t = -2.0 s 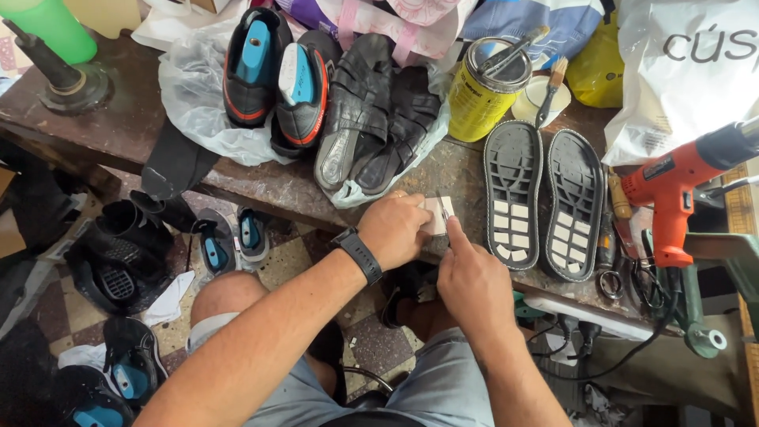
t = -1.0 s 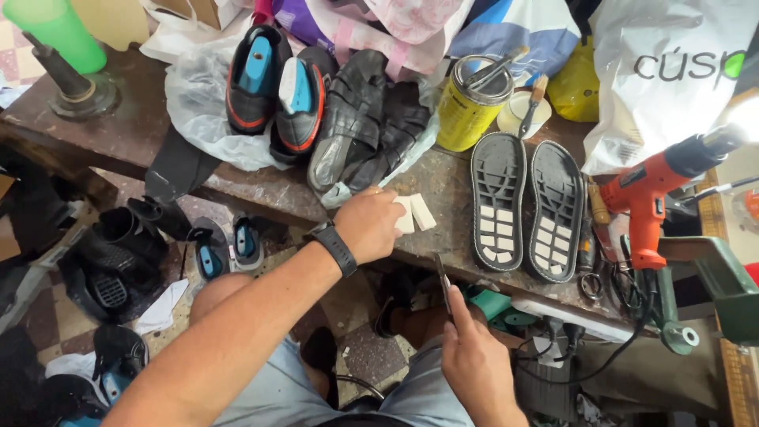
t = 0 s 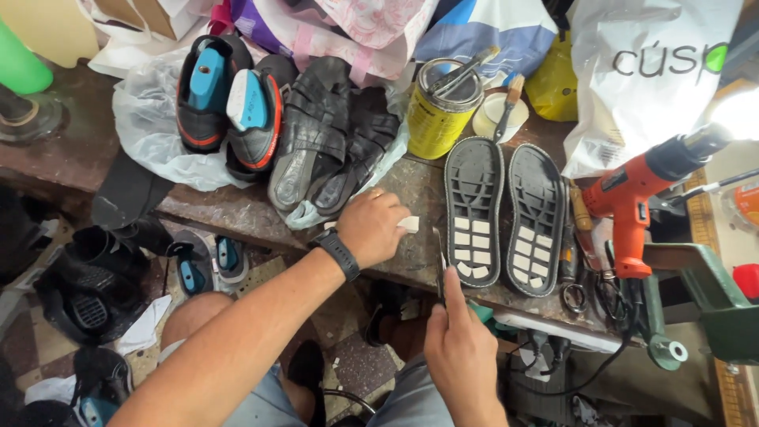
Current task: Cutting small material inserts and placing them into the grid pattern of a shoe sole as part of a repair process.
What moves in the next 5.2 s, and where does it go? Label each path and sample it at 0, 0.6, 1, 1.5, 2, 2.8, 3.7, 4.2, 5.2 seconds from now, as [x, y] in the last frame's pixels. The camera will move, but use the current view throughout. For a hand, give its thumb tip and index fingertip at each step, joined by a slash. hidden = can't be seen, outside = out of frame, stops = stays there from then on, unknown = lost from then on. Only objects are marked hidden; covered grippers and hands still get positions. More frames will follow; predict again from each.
yellow and black utility knife: [442, 275] [418, 249] [413, 247] [413, 266] [457, 303] [424, 259] [419, 258] [418, 261] [510, 295]
small cream insert piece: hidden hidden hidden [415, 229] [426, 238] [413, 241] [412, 241] [412, 241] [487, 216]
left hand: [406, 229]/[404, 217] [401, 230]/[396, 226] [397, 231]/[400, 224] [404, 229]/[394, 225] [425, 236]/[424, 237] [403, 241]/[404, 251] [407, 239]/[404, 252] [403, 241]/[397, 256] [474, 208]/[477, 216]
right hand: [438, 311]/[449, 269] [416, 287]/[424, 246] [412, 285]/[417, 245] [417, 311]/[420, 268] [452, 334]/[467, 293] [423, 302]/[429, 261] [427, 303]/[425, 260] [422, 306]/[425, 265] [503, 328]/[525, 292]

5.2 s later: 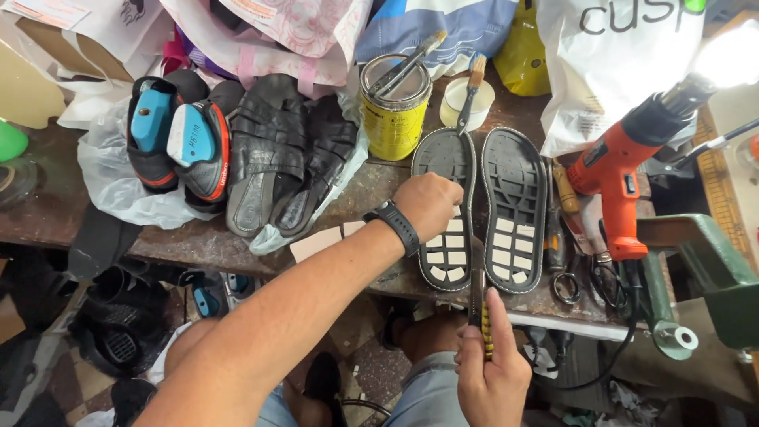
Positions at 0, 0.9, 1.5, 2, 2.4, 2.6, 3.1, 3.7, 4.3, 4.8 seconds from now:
yellow and black utility knife: [479, 297] [476, 294] [437, 303] [370, 260] [362, 251] [361, 250] [375, 284] [399, 294] [370, 267] [367, 262]
small cream insert piece: hidden hidden hidden hidden [369, 234] [369, 234] [369, 234] [361, 247] stops
left hand: [442, 205]/[446, 213] [433, 206]/[436, 224] [356, 236]/[361, 213] [354, 237]/[355, 211] [356, 238]/[354, 213] [358, 238]/[353, 215] [327, 233]/[348, 221] [361, 252]/[363, 242] [351, 250]/[349, 263] [353, 249]/[353, 260]
right hand: [474, 333]/[494, 291] [470, 328]/[489, 289] [433, 339]/[450, 294] [370, 300]/[378, 257] [369, 291]/[367, 247] [369, 302]/[365, 258] [385, 325]/[385, 281] [400, 330]/[408, 284] [377, 308]/[378, 264] [376, 309]/[377, 265]

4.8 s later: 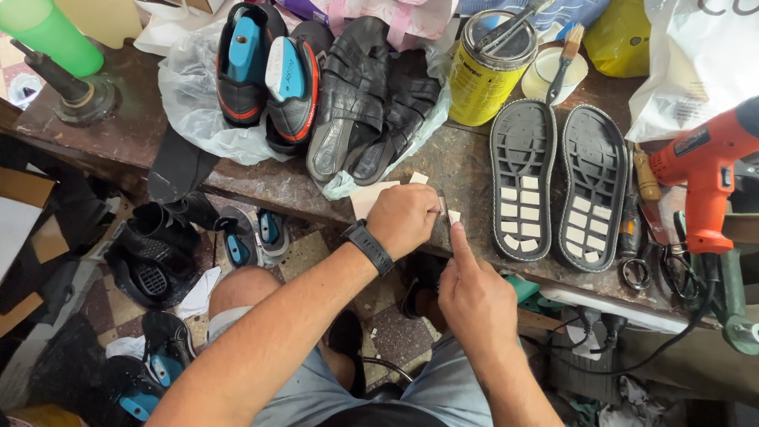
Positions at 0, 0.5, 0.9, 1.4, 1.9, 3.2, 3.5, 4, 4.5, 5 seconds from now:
yellow and black utility knife: [448, 222] [448, 218] [448, 221] [452, 247] [534, 280] [563, 250] [574, 291] [524, 281] [524, 287] [510, 282]
cream material sheet: [370, 199] [370, 199] [370, 199] [370, 199] [370, 199] [370, 199] [370, 199] [390, 205] [369, 200] [369, 200]
small cream insert piece: [419, 179] [419, 179] [419, 179] [419, 179] [419, 179] [419, 179] [419, 179] [419, 179] [448, 203] [454, 209]
small cream insert piece: [441, 205] [442, 206] [443, 207] [441, 212] [517, 179] [514, 178] [508, 179] stops
left hand: [431, 208]/[430, 219] [433, 209]/[430, 220] [433, 208]/[428, 221] [435, 210]/[431, 214] [518, 172]/[507, 181] [489, 193]/[507, 186] [451, 283]/[480, 264] [411, 214]/[402, 197] [438, 206]/[438, 207] [447, 212]/[455, 208]
right hand: [453, 268]/[457, 226] [455, 260]/[452, 222] [456, 266]/[453, 228] [461, 299]/[461, 256] [528, 314]/[551, 277] [539, 267]/[578, 244] [549, 298]/[593, 274] [503, 305]/[543, 271] [507, 312]/[542, 278] [498, 304]/[526, 269]

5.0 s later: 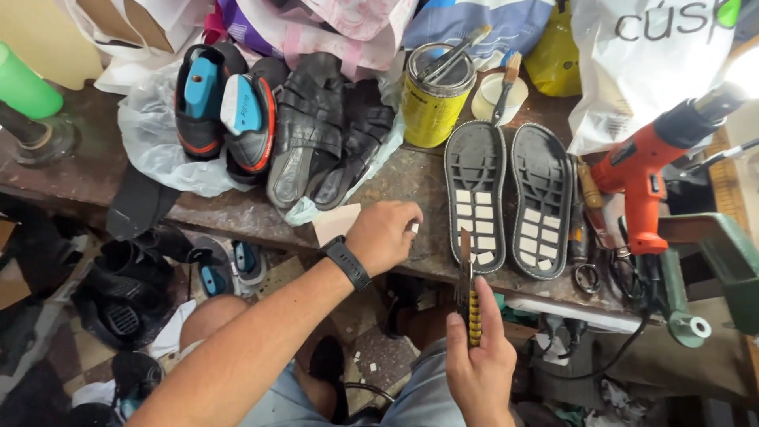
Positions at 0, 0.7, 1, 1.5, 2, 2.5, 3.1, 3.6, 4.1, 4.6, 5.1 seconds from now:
yellow and black utility knife: [467, 294] [414, 250] [414, 248] [412, 246] [410, 243] [407, 240] [542, 307] [576, 271] [578, 265] stops
small cream insert piece: [414, 227] [399, 227] [398, 226] [399, 227] [399, 227] [401, 222] hidden hidden [532, 209] stops
left hand: [407, 230]/[415, 226] [387, 229]/[389, 240] [388, 230]/[387, 241] [390, 231]/[388, 242] [393, 231]/[392, 240] [394, 232]/[391, 240] [497, 205]/[503, 203] [524, 190]/[527, 202] [522, 197]/[534, 206] [521, 212]/[538, 198] [513, 205]/[527, 214]
right hand: [457, 316]/[482, 281] [416, 287]/[420, 246] [416, 287]/[419, 246] [415, 285]/[415, 246] [421, 284]/[414, 243] [417, 283]/[413, 244] [527, 331]/[558, 303] [558, 291]/[591, 267] [540, 279]/[595, 260] stops

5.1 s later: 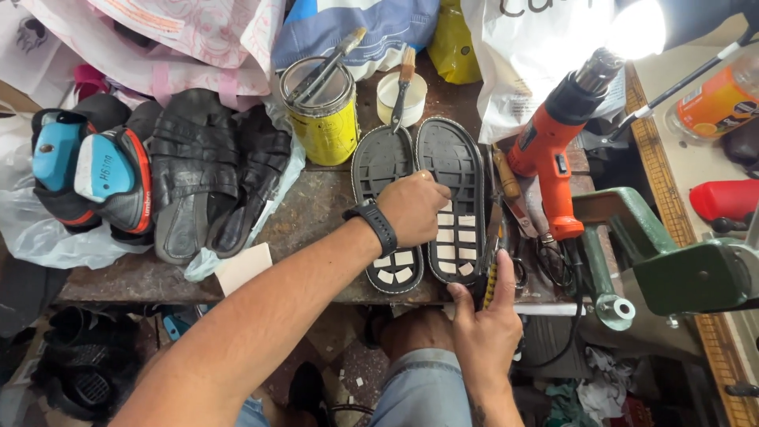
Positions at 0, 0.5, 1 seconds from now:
left hand: [423, 209]/[442, 214] [433, 221]/[447, 200] [445, 237]/[444, 223]

